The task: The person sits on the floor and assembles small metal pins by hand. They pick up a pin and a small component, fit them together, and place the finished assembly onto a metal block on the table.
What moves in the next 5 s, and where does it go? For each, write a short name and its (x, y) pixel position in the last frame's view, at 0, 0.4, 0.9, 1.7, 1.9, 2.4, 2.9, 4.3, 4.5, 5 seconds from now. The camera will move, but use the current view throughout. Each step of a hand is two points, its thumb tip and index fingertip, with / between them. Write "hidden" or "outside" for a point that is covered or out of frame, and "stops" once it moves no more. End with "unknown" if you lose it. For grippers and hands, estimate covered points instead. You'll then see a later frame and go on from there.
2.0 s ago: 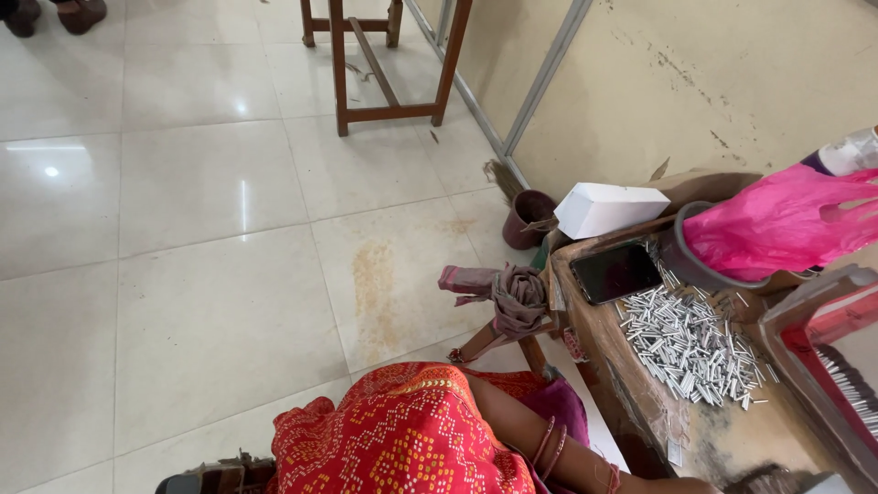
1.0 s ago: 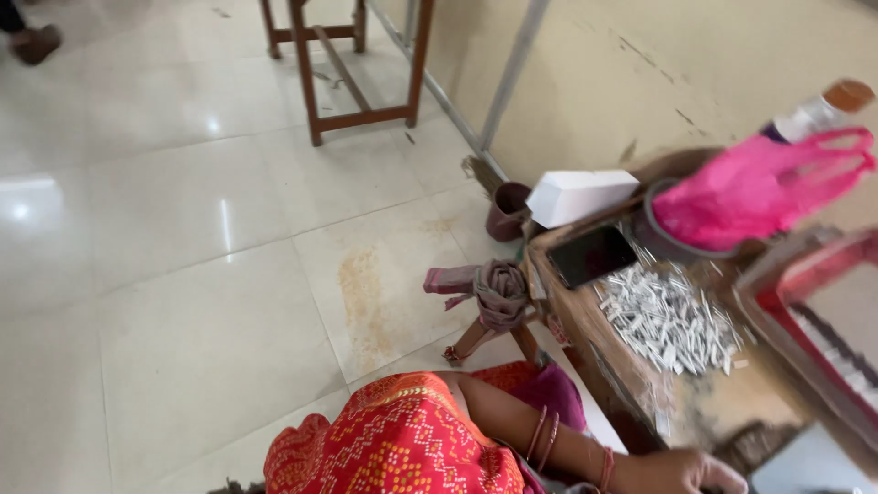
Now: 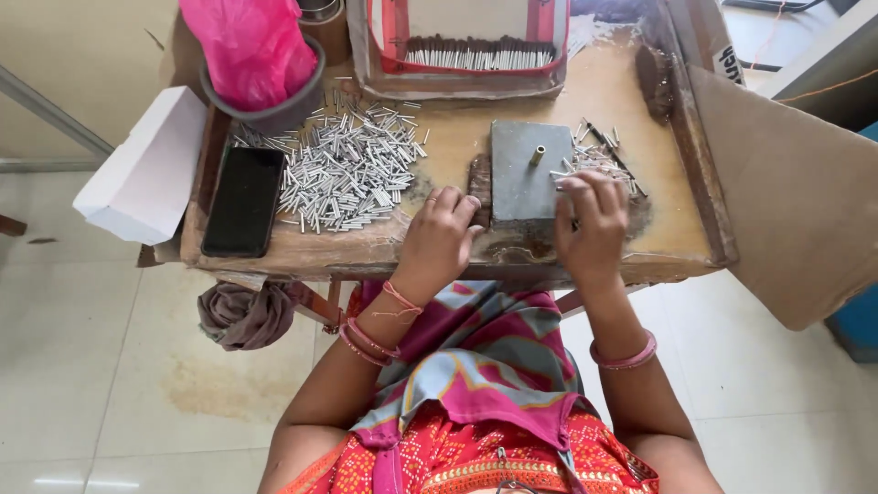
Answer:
tuft of brown bristles: hidden hidden hidden (486, 244) (498, 245) (500, 254) (495, 259) (518, 231) stops
left hand: (480, 234)/(478, 206) (450, 212)/(458, 175) (469, 213)/(467, 196) (420, 182)/(425, 170) (470, 250)/(489, 226) (489, 254)/(490, 248) (483, 264)/(487, 254) (382, 167)/(388, 159) (382, 164)/(386, 157) (433, 192)/(420, 184)
right hand: (558, 194)/(559, 186) (481, 212)/(480, 198) (479, 210)/(480, 201) (492, 250)/(490, 244) (500, 254)/(503, 247) (498, 287)/(497, 280) (501, 262)/(506, 254) (521, 233)/(521, 228) stops

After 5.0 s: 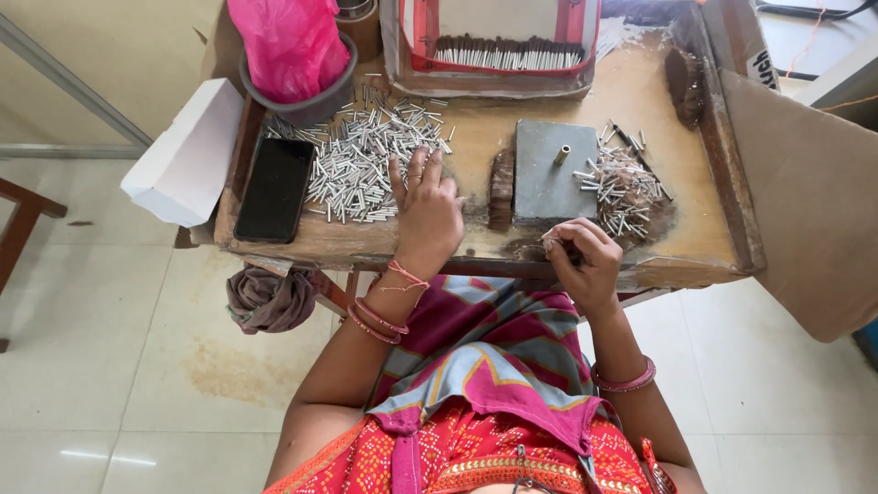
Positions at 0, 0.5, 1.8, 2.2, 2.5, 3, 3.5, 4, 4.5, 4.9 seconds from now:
left hand: (460, 199)/(447, 192) (309, 344)/(287, 347) (479, 220)/(477, 179) unknown

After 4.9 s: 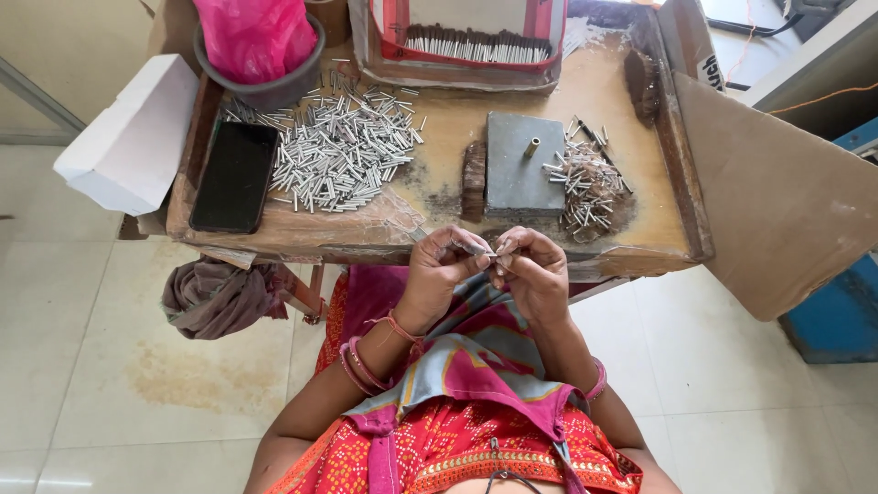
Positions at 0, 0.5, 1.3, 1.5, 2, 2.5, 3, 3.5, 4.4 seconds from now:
small silver metal tube: (490, 255) (491, 251) (498, 258) (498, 260) (508, 261) (507, 249) (567, 186) hidden hidden
left hand: (486, 259)/(476, 252) (482, 259)/(474, 252) (493, 257)/(485, 261) (496, 260)/(488, 263) (501, 259)/(491, 268) (506, 253)/(496, 259) (480, 160)/(471, 134) (477, 148)/(469, 142) (468, 209)/(464, 190)
right hand: (512, 256)/(512, 248) (502, 258)/(499, 252) (514, 262)/(512, 249) (509, 265)/(512, 253) (513, 261)/(519, 259) (514, 256)/(520, 252) (564, 190)/(575, 185) (469, 226)/(468, 207) (479, 202)/(480, 196)

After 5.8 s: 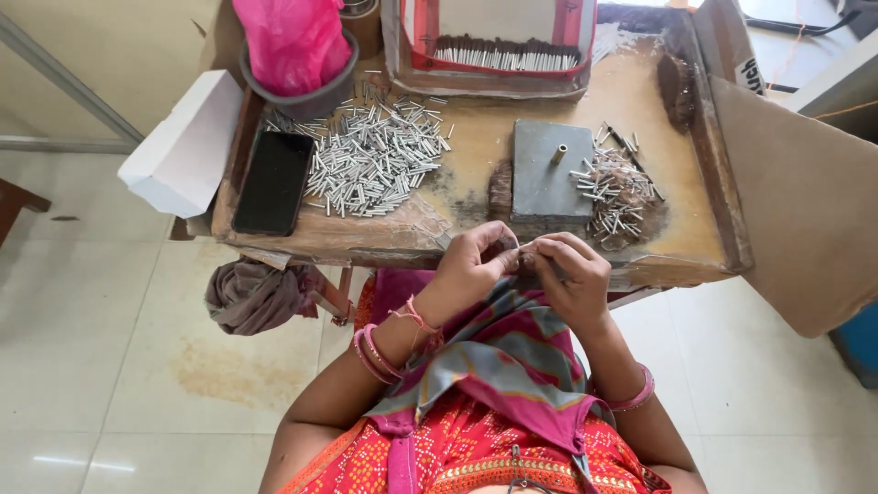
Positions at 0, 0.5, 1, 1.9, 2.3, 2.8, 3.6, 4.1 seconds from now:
small silver metal tube: hidden hidden (532, 241) (537, 254) (538, 258) (536, 256) (540, 262) (533, 254)
tuft of brown bristles: (521, 248) (539, 247) (536, 249) (544, 256) (547, 259) (542, 258) hidden hidden
left hand: (509, 246)/(509, 245) (428, 177)/(437, 172) (516, 250)/(528, 242) (529, 263)/(536, 256) (530, 262)/(521, 255) (528, 260)/(521, 255) (534, 263)/(528, 260) (520, 265)/(519, 260)
right hand: (535, 253)/(534, 244) (545, 245)/(543, 242) (543, 248)/(540, 244) (555, 263)/(554, 256) (562, 260)/(562, 254) (548, 261)/(548, 253) (553, 268)/(554, 248) (535, 263)/(541, 251)

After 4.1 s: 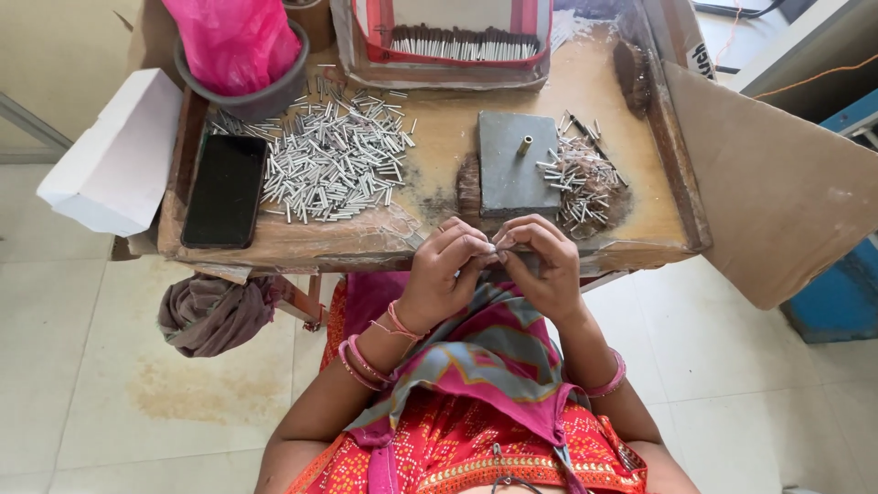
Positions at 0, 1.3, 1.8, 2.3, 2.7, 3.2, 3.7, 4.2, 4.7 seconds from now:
small silver metal tube: (499, 243) (478, 243) (486, 246) (491, 245) (500, 215) hidden hidden hidden hidden
left hand: (487, 255)/(486, 251) (468, 237)/(464, 244) (482, 247)/(471, 247) (488, 242)/(481, 251) (482, 241)/(471, 230) (452, 208)/(448, 180) (438, 209)/(439, 193) (463, 229)/(462, 228) (424, 201)/(441, 192)
right hand: (502, 252)/(508, 239) (489, 244)/(496, 232) (499, 246)/(505, 241) (496, 250)/(501, 243) (520, 210)/(522, 211) (470, 229)/(468, 213) (469, 218)/(465, 208) (477, 239)/(478, 220) (471, 232)/(469, 223)

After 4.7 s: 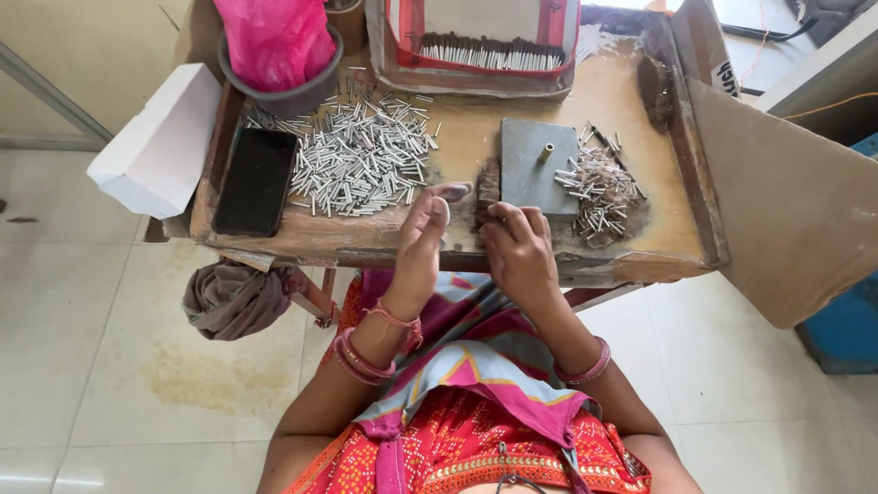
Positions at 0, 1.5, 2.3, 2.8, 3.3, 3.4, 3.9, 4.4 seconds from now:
small silver metal tube: hidden hidden hidden hidden hidden hidden (505, 242) (521, 258)
tuft of brown bristles: hidden (506, 247) (513, 248) (514, 262) (513, 256) (517, 257) (511, 249) (518, 264)
left hand: (446, 202)/(463, 195) (480, 230)/(480, 206) (474, 235)/(481, 191) (510, 264)/(502, 259) (454, 226)/(462, 217) (412, 192)/(424, 185) (491, 243)/(499, 233) (510, 266)/(520, 254)
right hand: (490, 235)/(488, 226) (506, 250)/(508, 240) (517, 252)/(519, 246) (519, 279)/(518, 265) (519, 259)/(522, 254) (519, 257)/(521, 252) (520, 252)/(521, 248) (531, 258)/(525, 256)

